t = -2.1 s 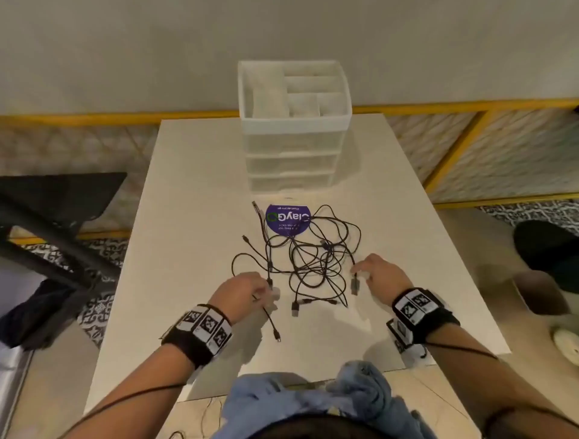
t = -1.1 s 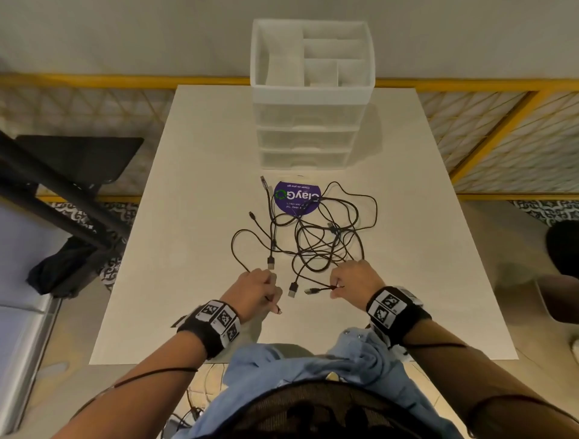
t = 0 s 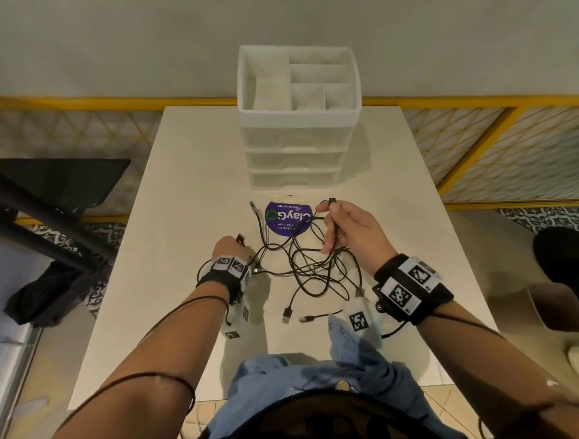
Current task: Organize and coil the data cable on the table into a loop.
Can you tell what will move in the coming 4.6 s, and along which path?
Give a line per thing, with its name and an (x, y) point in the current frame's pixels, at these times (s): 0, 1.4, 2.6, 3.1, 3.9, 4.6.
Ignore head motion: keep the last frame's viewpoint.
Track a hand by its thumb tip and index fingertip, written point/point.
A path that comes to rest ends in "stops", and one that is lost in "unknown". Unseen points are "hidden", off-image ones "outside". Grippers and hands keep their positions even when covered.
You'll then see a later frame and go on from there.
bunch of black data cables: (308, 258) (312, 243) (306, 241) (310, 244) (318, 247) (317, 223)
left hand: (251, 251)/(244, 259) (267, 195)/(267, 204) (280, 133)/(298, 156) (279, 133)/(303, 152) (294, 176)/(292, 201) (300, 165)/(292, 188)
right hand: (332, 206)/(315, 211) (336, 176)/(332, 187) (286, 162)/(292, 186) (290, 176)/(279, 192) (289, 189)/(284, 207) (305, 149)/(301, 172)

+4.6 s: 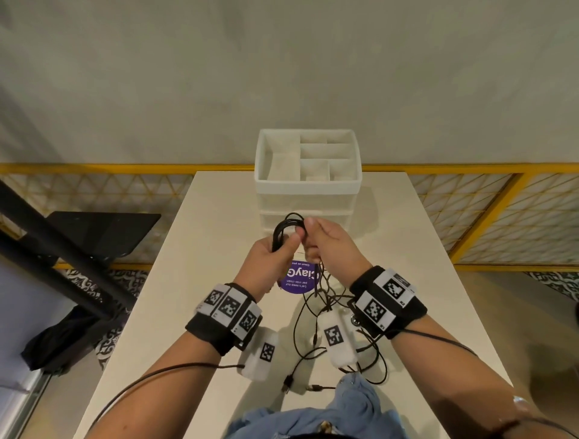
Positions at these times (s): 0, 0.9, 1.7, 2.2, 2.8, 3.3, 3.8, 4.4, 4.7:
bunch of black data cables: (315, 285) (316, 285) (317, 282) (315, 279) (323, 278) (306, 271) (309, 281) (278, 238) (270, 246)
left hand: (301, 232)/(294, 251) (285, 216)/(279, 250) (276, 208)/(284, 236) (281, 219)/(284, 258) (295, 216)/(290, 247) (271, 198)/(283, 230) (280, 206)/(310, 220) (229, 181)/(252, 206) (195, 171)/(225, 199)
right hand: (306, 218)/(301, 238) (307, 221)/(296, 240) (308, 225)/(301, 247) (319, 209)/(314, 230) (317, 213)/(313, 234) (303, 221)/(304, 245) (296, 225)/(299, 255) (297, 241)/(300, 268) (309, 261)/(304, 280)

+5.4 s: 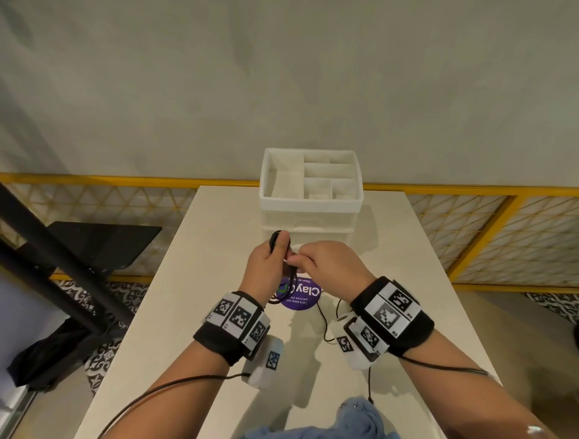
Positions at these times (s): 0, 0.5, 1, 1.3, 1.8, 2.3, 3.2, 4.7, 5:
bunch of black data cables: (286, 274) (285, 263) (281, 278) (283, 285) (285, 269) (284, 263) (279, 272) (279, 280) (264, 272)
left hand: (285, 230)/(291, 258) (289, 224)/(288, 255) (284, 229)/(304, 257) (285, 234)/(306, 261) (314, 240)/(302, 264) (316, 250)/(288, 273) (276, 222)/(300, 241) (296, 236)/(296, 259) (267, 219)/(281, 232)
right hand: (288, 254)/(301, 269) (286, 252)/(297, 260) (311, 249)/(311, 267) (314, 248)/(316, 263) (323, 224)/(319, 239) (322, 219)/(314, 229) (288, 243)/(293, 271) (286, 259)/(300, 246) (317, 255)/(309, 269)

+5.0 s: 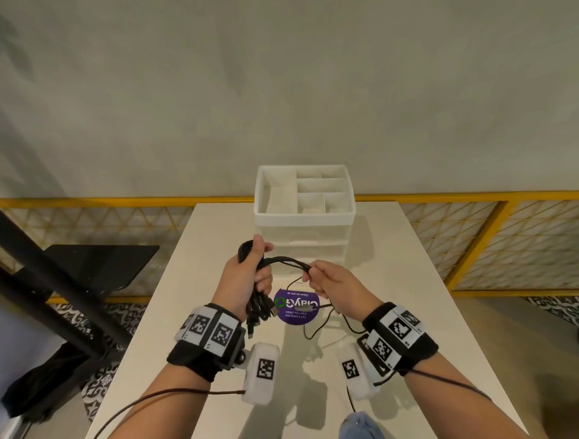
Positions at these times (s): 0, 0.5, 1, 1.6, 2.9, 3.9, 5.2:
bunch of black data cables: (260, 288) (278, 300) (265, 275) (254, 280) (269, 296) (252, 273) (276, 303)
left hand: (260, 236)/(275, 248) (292, 258)/(304, 261) (251, 227)/(262, 244) (251, 221)/(259, 244) (259, 242)/(269, 263) (221, 215)/(244, 232) (288, 255)/(294, 281)
right hand: (311, 269)/(304, 283) (294, 267)/(298, 286) (303, 284)/(309, 305) (314, 304)/(317, 307) (310, 304)/(305, 282) (290, 297)/(280, 299) (282, 280)/(291, 258)

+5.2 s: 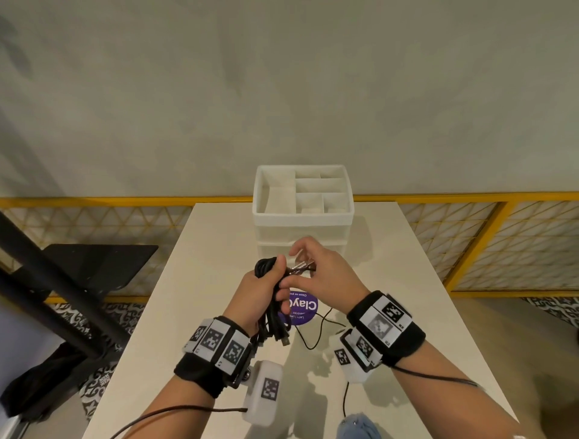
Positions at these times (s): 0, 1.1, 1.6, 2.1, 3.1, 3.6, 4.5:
bunch of black data cables: (273, 303) (272, 296) (244, 275) (270, 288) (265, 291) (245, 274) (261, 294)
left hand: (286, 255)/(292, 281) (283, 249)/(288, 270) (218, 223)/(236, 242) (286, 264)/(281, 280) (266, 243)/(275, 263) (220, 224)/(236, 245) (261, 242)/(270, 266)
right hand: (280, 280)/(288, 259) (285, 273)/(283, 274) (310, 310)/(303, 309) (298, 281)/(294, 285) (287, 285)/(296, 292) (304, 309)/(308, 320) (303, 271)/(295, 271)

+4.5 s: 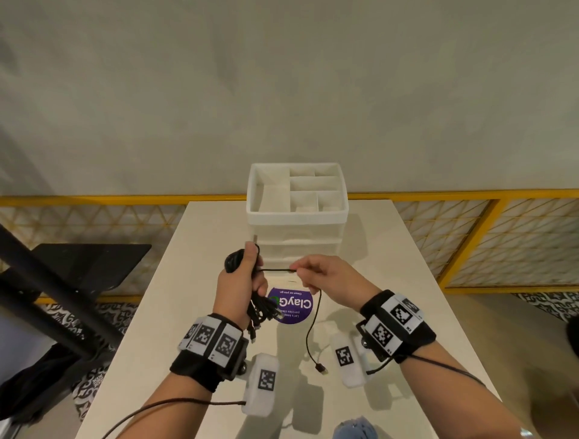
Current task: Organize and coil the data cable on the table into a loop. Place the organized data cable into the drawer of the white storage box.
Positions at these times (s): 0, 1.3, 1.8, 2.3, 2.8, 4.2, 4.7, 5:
bunch of black data cables: (255, 294) (242, 274) (259, 285) (270, 290) (257, 279) (298, 266) (297, 278) (299, 292)
left hand: (255, 241)/(263, 266) (210, 228)/(234, 247) (265, 254)/(271, 270) (295, 269)/(287, 275) (280, 247)/(266, 265) (284, 249)/(290, 255) (279, 255)/(290, 263) (280, 268)/(291, 275)
right hand: (297, 271)/(289, 270) (312, 304)/(307, 307) (277, 275)/(272, 266) (288, 273)/(282, 233) (312, 257)/(301, 224) (342, 201)/(340, 209) stops

